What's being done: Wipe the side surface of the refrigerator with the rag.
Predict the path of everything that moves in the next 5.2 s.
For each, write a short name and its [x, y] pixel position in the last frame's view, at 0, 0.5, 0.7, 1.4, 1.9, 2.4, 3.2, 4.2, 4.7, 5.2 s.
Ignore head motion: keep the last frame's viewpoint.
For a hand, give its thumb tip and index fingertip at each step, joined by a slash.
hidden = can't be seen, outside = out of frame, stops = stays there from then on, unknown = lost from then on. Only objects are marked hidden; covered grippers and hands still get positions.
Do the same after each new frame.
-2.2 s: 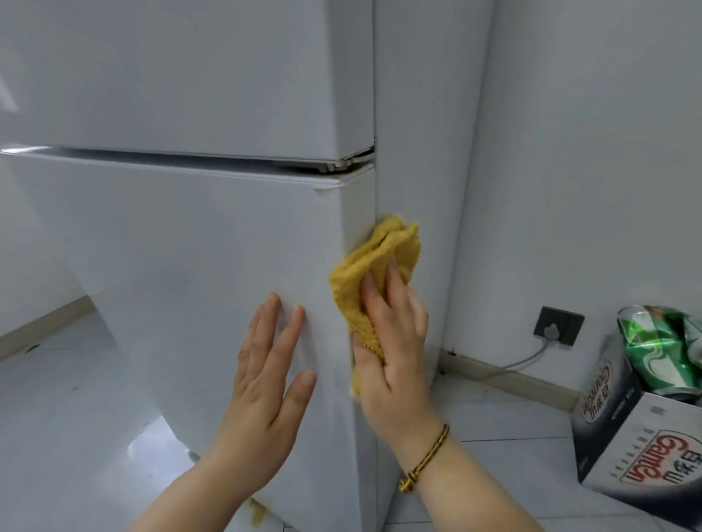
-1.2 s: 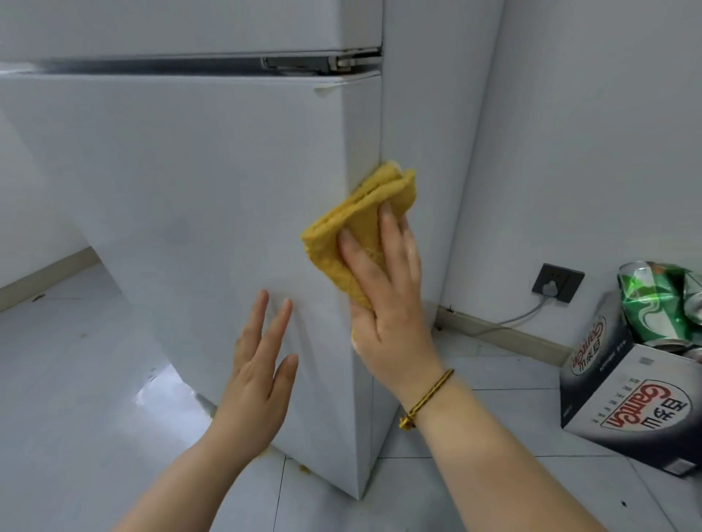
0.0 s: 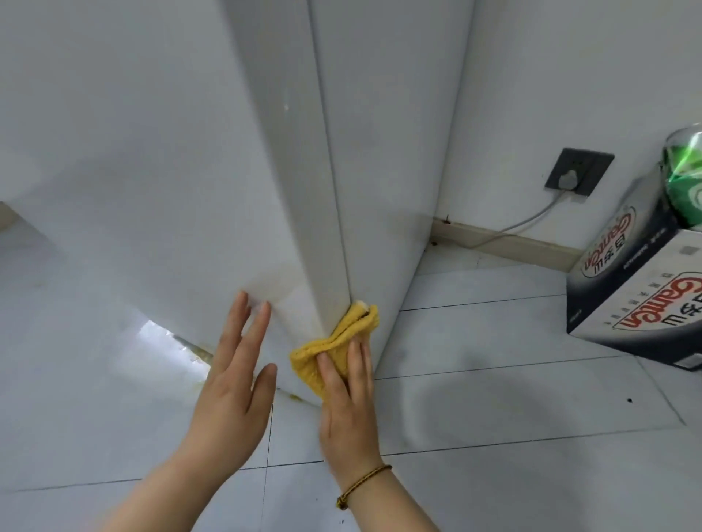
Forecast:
yellow rag with white trim: [335, 349] [376, 411] [364, 406] [368, 395] [359, 297] [353, 242] [363, 382] hidden hidden hidden
left hand: [281, 366]/[276, 299] [306, 395]/[302, 351] [303, 408]/[304, 351] [311, 416]/[309, 349] [287, 396]/[276, 326] [265, 356]/[245, 270] [288, 347]/[270, 267] unknown
right hand: [334, 367]/[313, 338] [379, 391]/[388, 368] [362, 389]/[362, 364] [366, 403]/[370, 365] [339, 317]/[359, 280] [322, 264]/[352, 213] [353, 365]/[366, 350] unknown

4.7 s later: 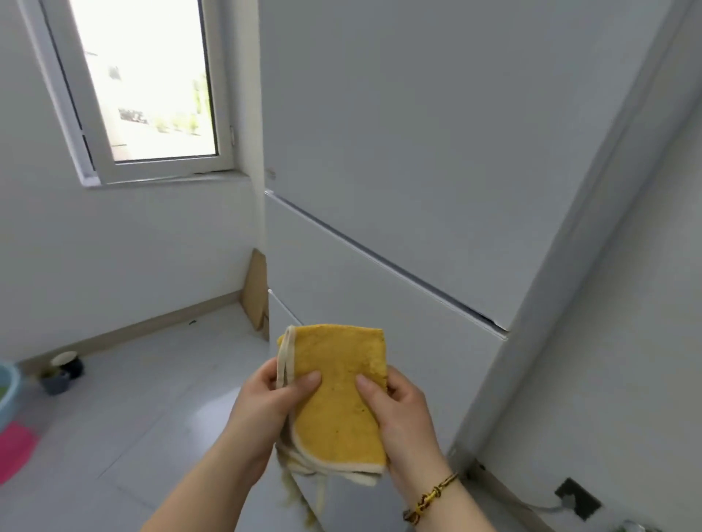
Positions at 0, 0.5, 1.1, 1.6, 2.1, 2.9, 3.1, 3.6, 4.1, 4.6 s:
yellow rag with white trim: [335, 400] [69, 256] [146, 229] [236, 174] [260, 128] [258, 60] [260, 22] outside outside outside
left hand: [329, 379]/[319, 357] [44, 237]/[88, 251] [149, 222]/[160, 226] [237, 169]/[239, 164] [268, 120]/[261, 117] [252, 69]/[240, 44] [245, 32]/[246, 2] outside outside outside
right hand: [352, 373]/[345, 371] [73, 255]/[39, 252] [154, 225]/[143, 209] [242, 142]/[240, 131] [260, 55]/[265, 23] [269, 56]/[254, 29] [267, 52]/[255, 28] [258, 53]/[259, 27] [249, 18]/outside outside

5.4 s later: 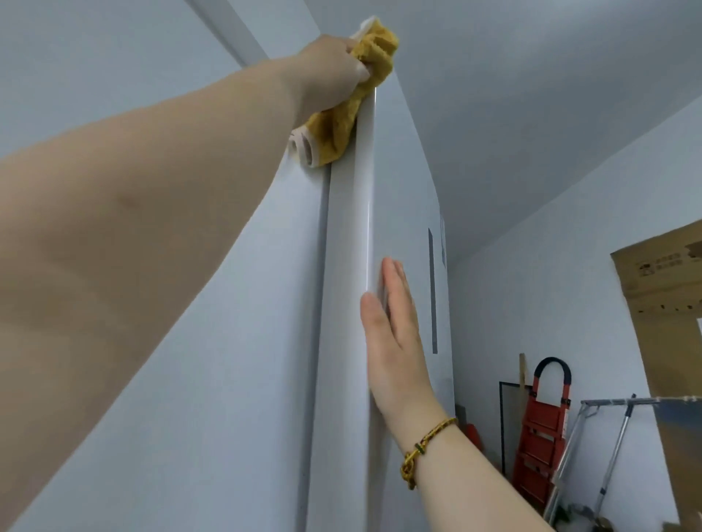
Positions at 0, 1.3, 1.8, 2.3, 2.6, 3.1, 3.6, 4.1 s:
yellow rag with white trim: [346, 101] outside outside outside outside outside outside outside
left hand: [372, 65]/[382, 66] outside outside outside outside outside outside outside
right hand: [363, 285]/[389, 247] [403, 499]/[399, 454] outside outside outside outside outside outside

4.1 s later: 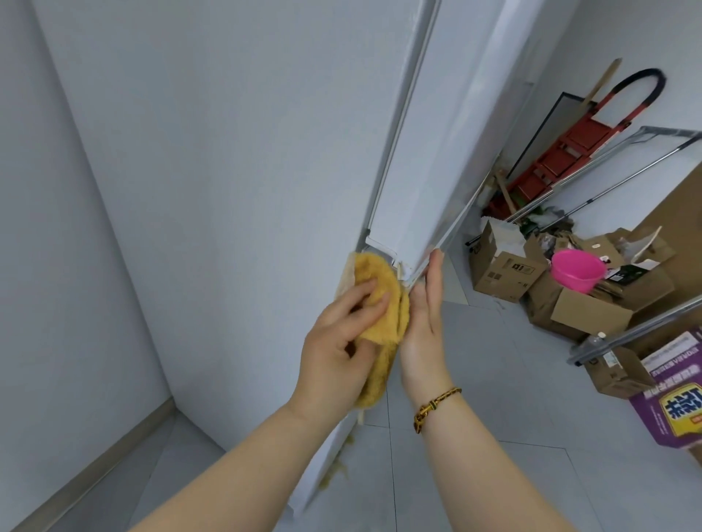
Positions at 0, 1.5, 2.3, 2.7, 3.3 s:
yellow rag with white trim: [380, 318] [322, 399] [306, 423] [303, 464] [302, 477]
left hand: [376, 320]/[407, 293] [314, 358]/[328, 333] [305, 396]/[308, 410] [308, 454]/[317, 452] [302, 465]/[308, 462]
right hand: [409, 271]/[430, 244] [373, 347]/[395, 315] [341, 418]/[359, 387] [345, 408]/[363, 389] [324, 430]/[353, 402]

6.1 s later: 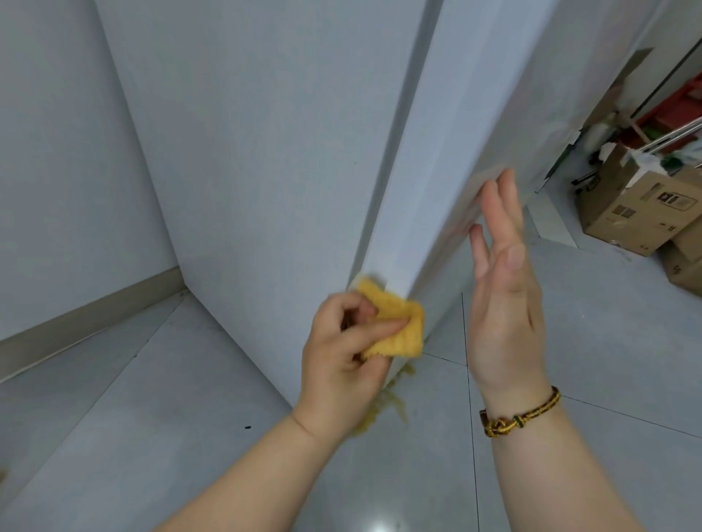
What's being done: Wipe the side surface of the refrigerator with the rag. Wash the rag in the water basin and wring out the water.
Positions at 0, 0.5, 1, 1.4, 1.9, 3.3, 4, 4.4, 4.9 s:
yellow rag with white trim: [388, 329] [311, 455] [328, 449] [334, 423] [212, 222] hidden hidden hidden hidden
left hand: [383, 334]/[399, 299] [299, 415]/[298, 414] [313, 420]/[319, 421] [312, 383]/[319, 378] [184, 161]/[209, 141] unknown
right hand: [516, 238]/[479, 179] [440, 243]/[476, 186] [306, 313]/[393, 249] [399, 235]/[479, 189] [415, 178]/[416, 34] unknown

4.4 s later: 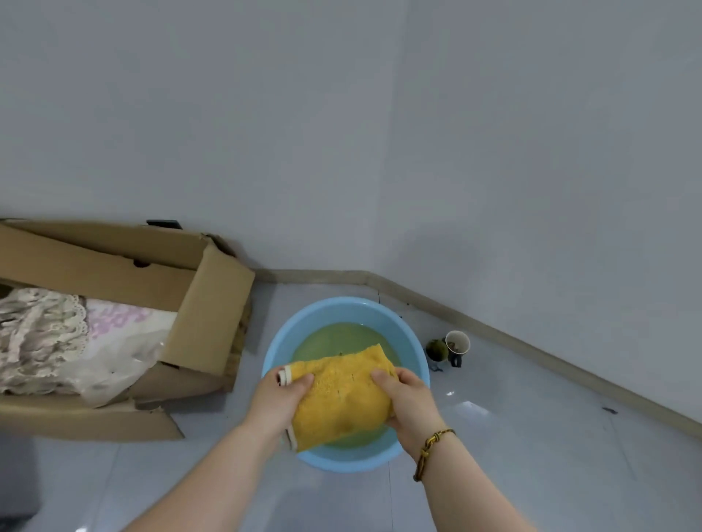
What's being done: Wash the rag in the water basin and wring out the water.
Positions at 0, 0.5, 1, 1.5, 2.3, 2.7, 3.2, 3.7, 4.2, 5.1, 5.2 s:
yellow rag with white trim: [340, 398] [340, 363] [334, 384] [332, 385] [350, 383] [340, 387] [345, 364] [338, 363] [345, 369] [333, 372] [332, 372]
left hand: [313, 370]/[309, 366] [325, 349]/[317, 344] [326, 372]/[313, 358] [326, 358]/[319, 358] [350, 358]/[356, 363] [332, 378]/[320, 367] [341, 345]/[344, 360] [333, 345]/[339, 351] [337, 344]/[345, 355] [343, 348]/[345, 350] [343, 348]/[345, 350]
right hand: [370, 371]/[372, 377] [359, 358]/[366, 371] [346, 372]/[362, 358] [341, 368]/[344, 368] [362, 357]/[360, 371] [348, 388]/[365, 374] [342, 366]/[342, 367] [320, 379]/[356, 344] [333, 385]/[339, 383] [323, 391]/[327, 381] [325, 391]/[328, 382]

